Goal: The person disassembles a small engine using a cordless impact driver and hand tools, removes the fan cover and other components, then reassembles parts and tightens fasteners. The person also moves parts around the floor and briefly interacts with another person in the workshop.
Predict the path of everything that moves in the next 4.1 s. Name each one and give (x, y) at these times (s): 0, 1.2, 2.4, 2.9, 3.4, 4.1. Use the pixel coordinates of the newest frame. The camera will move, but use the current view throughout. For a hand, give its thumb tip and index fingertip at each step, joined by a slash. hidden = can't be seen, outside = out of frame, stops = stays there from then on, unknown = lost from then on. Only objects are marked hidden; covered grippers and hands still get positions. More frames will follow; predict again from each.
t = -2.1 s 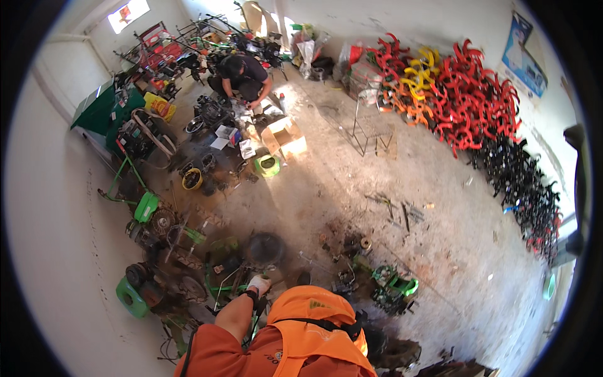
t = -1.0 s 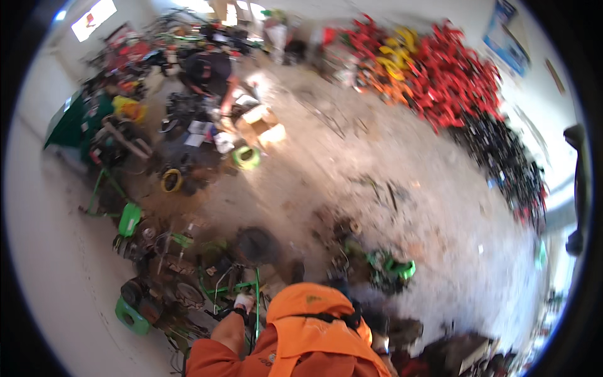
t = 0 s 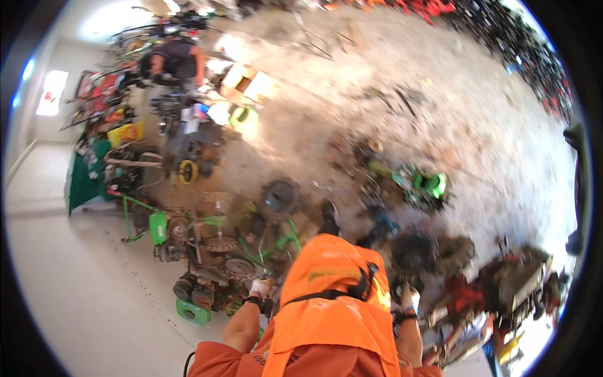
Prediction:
left hand: (273, 278)/(274, 281) (364, 145)/(354, 123) (284, 270)/(282, 261) (279, 210)/(280, 210) (282, 252)/(287, 255) (288, 243)/(285, 239)
right hand: (406, 281)/(401, 288) (359, 151)/(343, 143) (409, 279)/(418, 259) (418, 212)/(414, 211) (407, 268)/(407, 268) (415, 237)/(411, 238)

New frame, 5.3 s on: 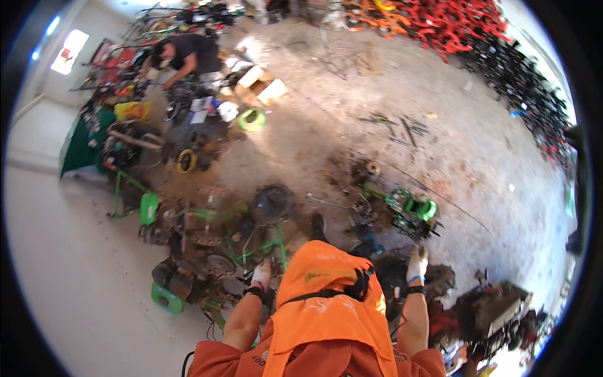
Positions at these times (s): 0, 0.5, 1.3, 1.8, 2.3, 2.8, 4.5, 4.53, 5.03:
left hand: (268, 257)/(270, 263) (275, 290)/(271, 288) (254, 201)/(257, 204) (264, 185)/(264, 192) (353, 103)/(350, 106) (351, 92)/(344, 104) (515, 173)/(510, 167) (515, 176)/(510, 172) (504, 214)/(504, 207)
right hand: (415, 246)/(421, 244) (424, 213)/(437, 207) (424, 227)/(428, 224) (424, 232)/(428, 229) (413, 239)/(418, 239) (423, 200)/(421, 211) (442, 137)/(434, 138) (445, 140)/(436, 142) (462, 96)/(463, 97)

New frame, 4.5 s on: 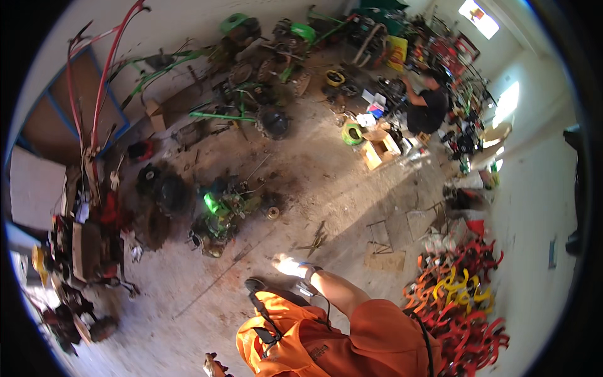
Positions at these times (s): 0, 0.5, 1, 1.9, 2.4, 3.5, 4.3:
left hand: (208, 351)/(216, 351) (174, 319)/(182, 325) (164, 331)/(173, 337) (169, 325)/(176, 330) (167, 328)/(176, 333) (170, 331)/(178, 335) (159, 285)/(154, 270)
right hand: (272, 263)/(275, 258) (317, 322)/(318, 326) (299, 315)/(297, 318) (289, 318)/(287, 320) (282, 308)/(282, 309) (285, 314)/(283, 316) (229, 208)/(230, 198)

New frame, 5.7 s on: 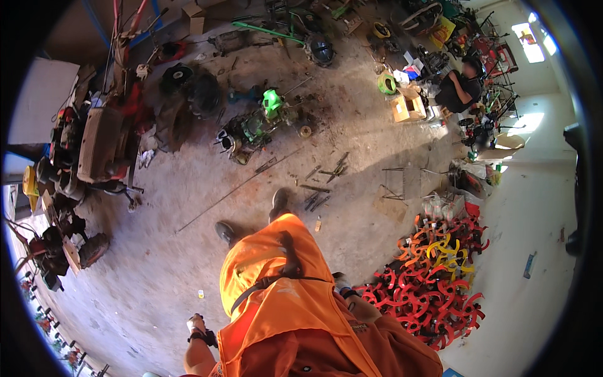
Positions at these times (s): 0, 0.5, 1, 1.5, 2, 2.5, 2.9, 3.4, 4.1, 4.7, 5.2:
green tiller engine and gearbox assembly: (251, 128) (251, 128) (251, 128) (251, 128) (251, 128) (257, 132) (260, 128) (256, 121) (264, 121) stops
left hand: (205, 320)/(202, 318) (233, 181)/(233, 180) (252, 198)/(248, 200) (272, 181)/(271, 176) (263, 95)/(259, 88) (277, 120)/(276, 116) (271, 111)/(268, 108) (248, 97)/(243, 84) (268, 98)/(270, 85) (248, 102)/(248, 97) (269, 154)/(266, 152)
right hand: (329, 271)/(332, 273) (304, 179)/(306, 180) (275, 211)/(276, 211) (283, 189)/(282, 186) (279, 191)/(280, 189) (277, 182)/(277, 180) (285, 178)/(286, 176) (298, 141)/(308, 127) (288, 138)/(297, 126) (296, 123)/(296, 115) (289, 120)/(290, 113)

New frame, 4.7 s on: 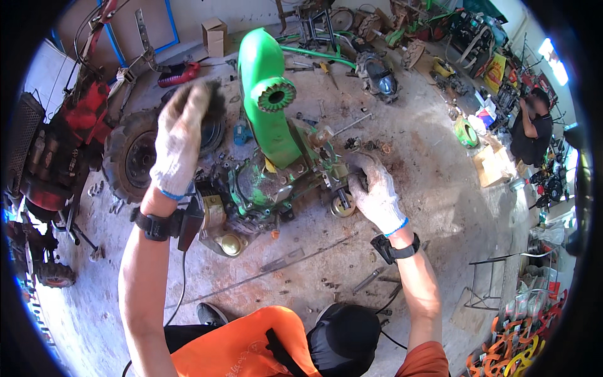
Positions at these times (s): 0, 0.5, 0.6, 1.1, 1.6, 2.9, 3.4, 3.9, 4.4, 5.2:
long black socket extension bar: (365, 307) (365, 307) (365, 307) (365, 307) (365, 307) (366, 302) (336, 284) (322, 261) (312, 274) (301, 283)
left hand: (201, 89)/(216, 86) (283, 243)/(281, 237) (292, 260)/(291, 254) (271, 269)/(273, 265) (269, 273)/(269, 268) (295, 275)/(294, 269) (322, 292)/(318, 284) (303, 281)/(300, 277) (292, 286)/(291, 278) (224, 223)/(231, 220)
right hand: (348, 176)/(348, 156) (332, 169)/(333, 152) (333, 169)/(335, 153) (359, 180)/(366, 154) (409, 296)/(413, 291) (374, 314)/(378, 308) (352, 290)/(357, 279) (359, 322)/(367, 323) (370, 303)/(378, 297) (296, 185)/(301, 176)

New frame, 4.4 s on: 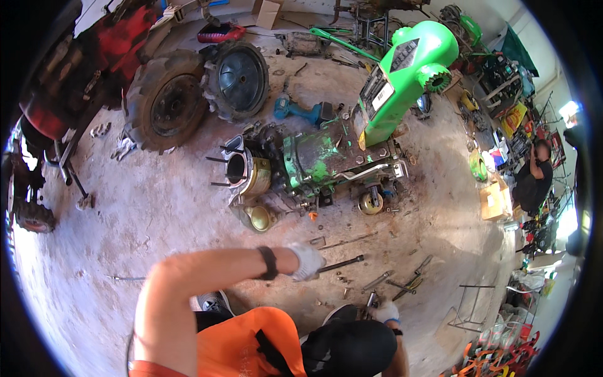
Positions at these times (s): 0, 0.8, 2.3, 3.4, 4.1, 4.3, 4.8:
long black socket extension bar: (337, 265) (323, 273) stops
left hand: (313, 275)/(311, 266) (242, 195)/(250, 194) (234, 203)/(239, 200) (269, 175)/(265, 166) (269, 172)/(265, 159) stops
right hand: (372, 304)/(379, 300) (373, 169)/(377, 161) (377, 168)/(377, 161) (345, 151)/(343, 143) (342, 152)/(341, 140) (341, 151)/(337, 141) (341, 154)/(336, 144)

